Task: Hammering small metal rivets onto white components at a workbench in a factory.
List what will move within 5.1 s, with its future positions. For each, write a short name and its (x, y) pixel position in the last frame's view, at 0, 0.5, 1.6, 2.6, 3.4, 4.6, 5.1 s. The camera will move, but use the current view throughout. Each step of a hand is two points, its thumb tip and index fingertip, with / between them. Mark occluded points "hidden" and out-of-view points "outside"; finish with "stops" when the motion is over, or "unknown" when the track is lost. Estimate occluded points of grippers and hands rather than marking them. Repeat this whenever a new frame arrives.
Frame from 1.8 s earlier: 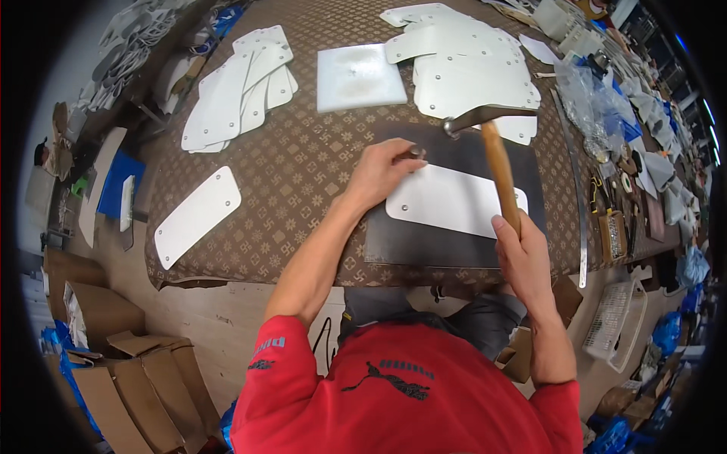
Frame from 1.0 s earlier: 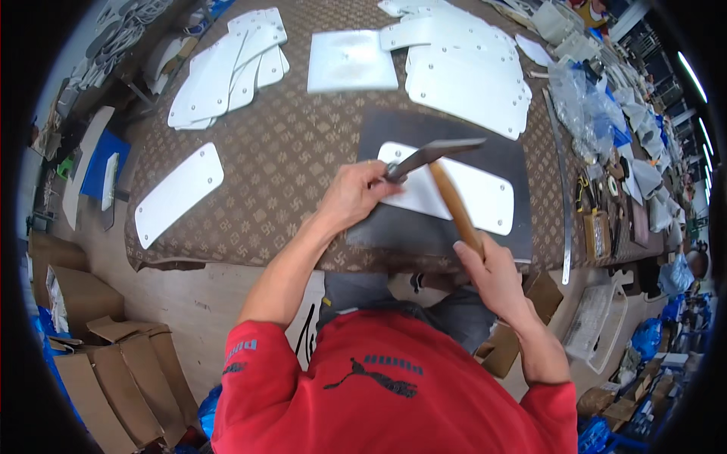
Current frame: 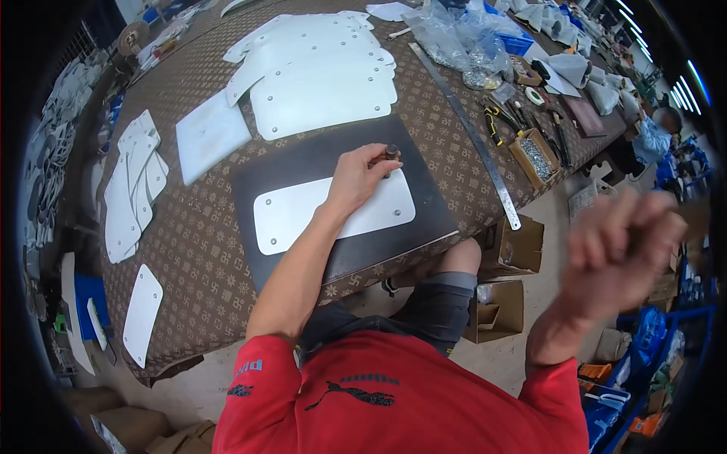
wooden-handled hammer: (470, 179) (436, 191) (503, 183) (463, 146) (432, 134) (484, 153) (463, 152)
metal rivet punch: (391, 155) (360, 164) (391, 188) hidden hidden hidden hidden
white riveted panel: (333, 210) (333, 210) (333, 210) (331, 172) (309, 97) stops
white riveted panel: (119, 210) (119, 210) (119, 210) (119, 210) (119, 210) (119, 210) (183, 201)
left hand: (389, 165)/(387, 157) (362, 167)/(364, 160) (394, 199)/(394, 192) (264, 180)/(255, 161) (607, 438)/(629, 411) (164, 179)/(163, 174) (129, 168)/(122, 167)
right hand: (613, 208)/(589, 221) (446, 252)/(455, 257) (483, 243)/(484, 256) (455, 178)/(454, 192) (427, 167)/(430, 178) (464, 182)/(463, 189) (450, 180)/(452, 190)

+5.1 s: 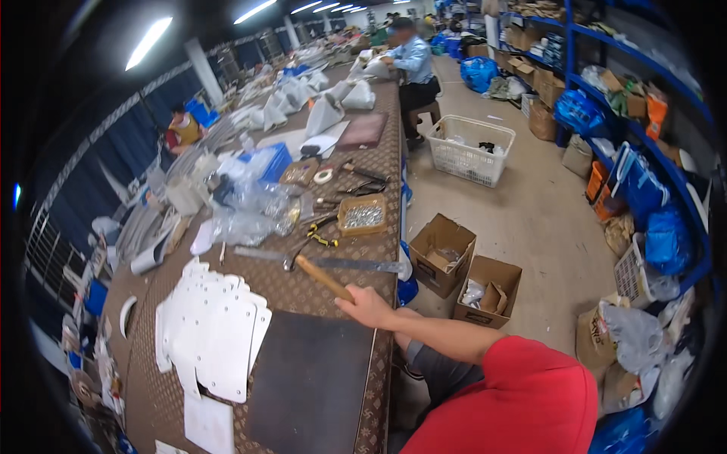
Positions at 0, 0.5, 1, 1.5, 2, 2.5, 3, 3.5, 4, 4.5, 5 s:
wooden-handled hammer: (321, 277) (304, 282) (291, 290) (325, 276) (274, 349) (291, 359) (299, 322) (311, 273) (355, 197) (352, 299) (365, 287)
metal rivet punch: hidden hidden hidden (272, 440) (286, 426) (280, 433) (318, 436) (293, 401) (308, 337) (306, 338) (343, 340)
white riveted panel: outside (282, 398) (315, 390) (328, 399) stops
left hand: outside outside (306, 448)/(290, 439) (273, 441)/(265, 437) (296, 429)/(287, 427) (293, 434)/(285, 432) (327, 441)/(317, 437) (303, 399)/(296, 396) (317, 338)/(312, 333) (317, 342)/(310, 336) (352, 347)/(344, 339)
right hand: (337, 300)/(347, 300) (314, 306)/(323, 303) (313, 313)/(321, 310) (345, 308)/(355, 316) (321, 371)/(327, 370) (336, 384)/(352, 382) (326, 371)/(346, 372) (356, 313)/(377, 322) (390, 261)/(400, 268) (389, 324)/(403, 318) (473, 228)/(463, 237)

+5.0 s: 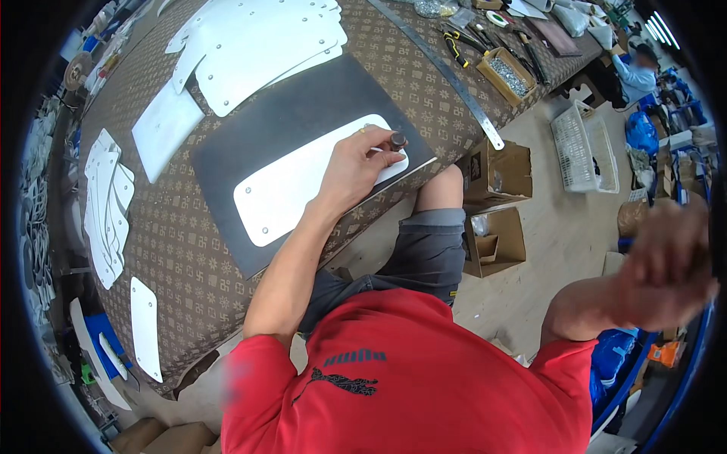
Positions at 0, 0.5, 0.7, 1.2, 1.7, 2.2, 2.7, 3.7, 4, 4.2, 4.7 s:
wooden-handled hammer: (490, 128) (509, 134) (469, 108) (433, 73) (453, 79) (451, 78) (446, 77) outside (274, 150) (297, 98) hidden
metal rivet punch: (396, 143) (355, 128) (277, 163) hidden hidden hidden hidden (221, 167) (231, 164) (223, 168) (244, 203)
white riveted panel: (316, 182) (316, 182) (320, 177) (265, 73) (256, 66) stops
white riveted panel: hidden hidden hidden hidden (96, 251) (96, 226) (291, 175) stops
left hand: (396, 158)/(399, 143) (373, 142)/(366, 131) (300, 185)/(278, 152) (207, 101)/(196, 96) (109, 231)/(106, 235) (114, 272)/(109, 273) (240, 244)/(246, 215) (235, 171)/(230, 166) (235, 172)/(230, 164) (235, 179)/(232, 170) (251, 212)/(247, 203)
right hand: (695, 248)/(675, 237) (497, 186)/(502, 210) (463, 147)/(470, 168) (426, 105)/(429, 116) (441, 107)/(442, 118) (440, 108)/(443, 121) (433, 109)/(438, 124) (366, 148)/(381, 149) (309, 184)/(329, 186) (331, 173)/(348, 182) (649, 216)/(526, 196)

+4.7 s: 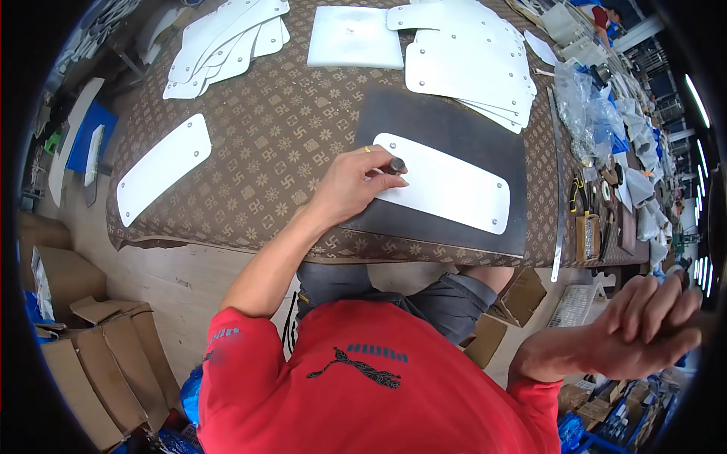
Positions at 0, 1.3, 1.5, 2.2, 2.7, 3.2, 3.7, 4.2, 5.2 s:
wooden-handled hammer: hidden (562, 205) (578, 226) (541, 260) (556, 207) (552, 203) (555, 210) (566, 212) (563, 213)
metal rivet punch: (396, 167) (509, 170) (513, 168) (508, 213) (433, 144) hidden hidden hidden hidden
white riveted panel: (443, 184) (443, 184) (443, 184) (443, 184) (448, 187) (479, 85) (471, 71) (466, 85) (466, 85)
left hand: (398, 178)/(398, 168) (509, 182)/(510, 176) (512, 187)/(512, 180) (508, 220)/(504, 215) (431, 179)/(439, 144) (446, 70)/(451, 49) (458, 101)/(470, 78) (345, 29)/(334, 10) (238, 31)/(232, 23)
right hand: (663, 319)/(644, 303) (568, 256)/(560, 267) (555, 261)/(550, 276) (532, 295)/(530, 306) (536, 229)/(530, 239) (535, 219)/(529, 226) (534, 223)/(528, 230) (545, 224)/(540, 235) (543, 224)/(538, 236)

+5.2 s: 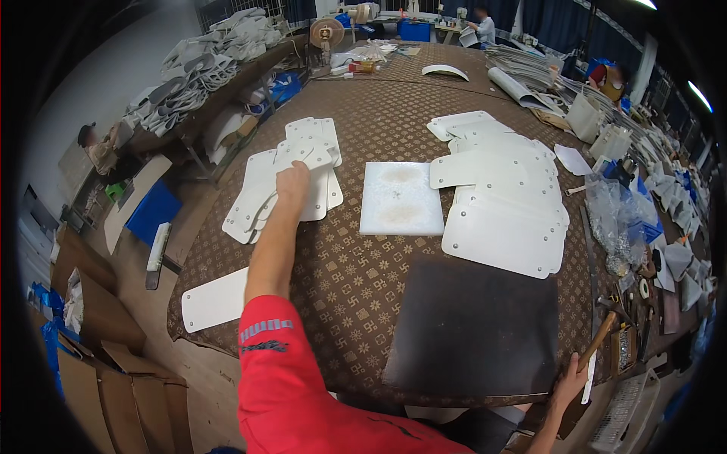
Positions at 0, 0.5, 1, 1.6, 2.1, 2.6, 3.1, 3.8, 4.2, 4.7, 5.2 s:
wooden-handled hammer: (598, 338) (600, 337) (597, 335) (594, 324) (597, 331) (657, 358) (575, 355) (533, 385) (654, 384) (651, 388) (649, 391)
metal rivet punch: hidden hidden hidden (485, 315) (453, 314) (457, 321) (453, 331) (454, 364) (547, 327) (549, 325) (547, 355)
white riveted panel: hidden (282, 222) (281, 217) (482, 353) (491, 359) stops
white riveted panel: (298, 170) (337, 273) (344, 276) stops
bunch of white riveted panels: (290, 191) (362, 287) (359, 296) stops
left hand: (300, 177)/(293, 166) (354, 313)/(359, 288) (270, 227)/(256, 223) (484, 328)/(484, 316) (457, 317)/(459, 306) (455, 336)/(459, 327) (456, 346)/(459, 335) (451, 374)/(456, 362) (548, 333)/(550, 326) (550, 338)/(550, 331) (550, 360)/(554, 354)
right hand: (578, 353)/(573, 365) (581, 351)/(576, 364) (578, 348)/(572, 362) (573, 345)/(569, 352) (579, 351)/(571, 365) (601, 404)/(590, 409) (544, 397)/(539, 411) (523, 429)/(525, 434) (607, 421)/(595, 428) (638, 421)/(624, 418) (612, 426)/(600, 434)

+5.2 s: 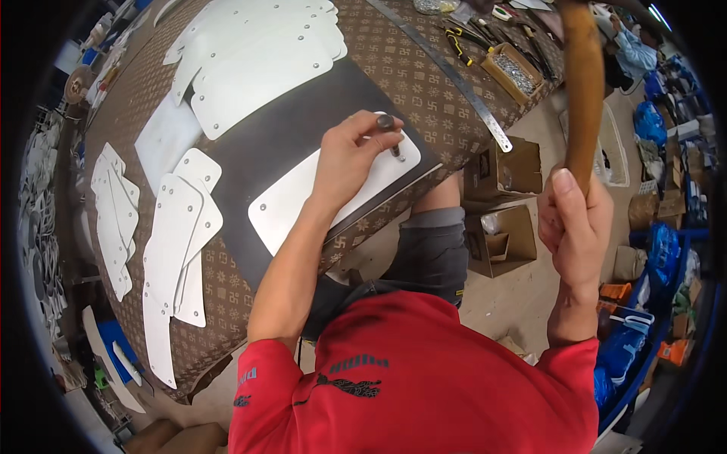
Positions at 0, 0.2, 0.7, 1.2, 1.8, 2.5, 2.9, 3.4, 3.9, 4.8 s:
wooden-handled hammer: (583, 91) (692, 200) (507, 152) (475, 82) (456, 72) (445, 75) (459, 73) (451, 78) (447, 79) (337, 105)
metal rivet punch: (390, 134) (408, 137) (395, 139) hidden hidden (239, 182) (240, 182) (241, 182) (242, 181) (234, 181)
white riveted panel: (332, 186) (332, 186) (332, 186) (348, 181) (338, 183) (315, 166) (261, 77) stops
white riveted panel: (170, 242) (170, 242) (170, 242) (170, 242) (170, 242) (170, 242) (170, 242) (175, 234) (300, 182) (304, 181)
left hand: (397, 136)/(399, 126) (412, 147)/(416, 139) (401, 137)/(399, 130) (289, 206)/(271, 183) (278, 208)/(273, 203) (259, 193)/(243, 187) (171, 158)/(159, 157) (167, 264)/(151, 259) (259, 174)/(246, 180) (244, 183)/(240, 175)
right hand: (559, 170)/(551, 188) (676, 206)/(650, 204) (508, 205)/(512, 221) (474, 119)/(467, 114) (449, 100)/(451, 110) (436, 110)/(442, 121) (450, 103)/(453, 115) (443, 111)/(448, 122) (438, 111)/(444, 124) (371, 177)/(383, 185)

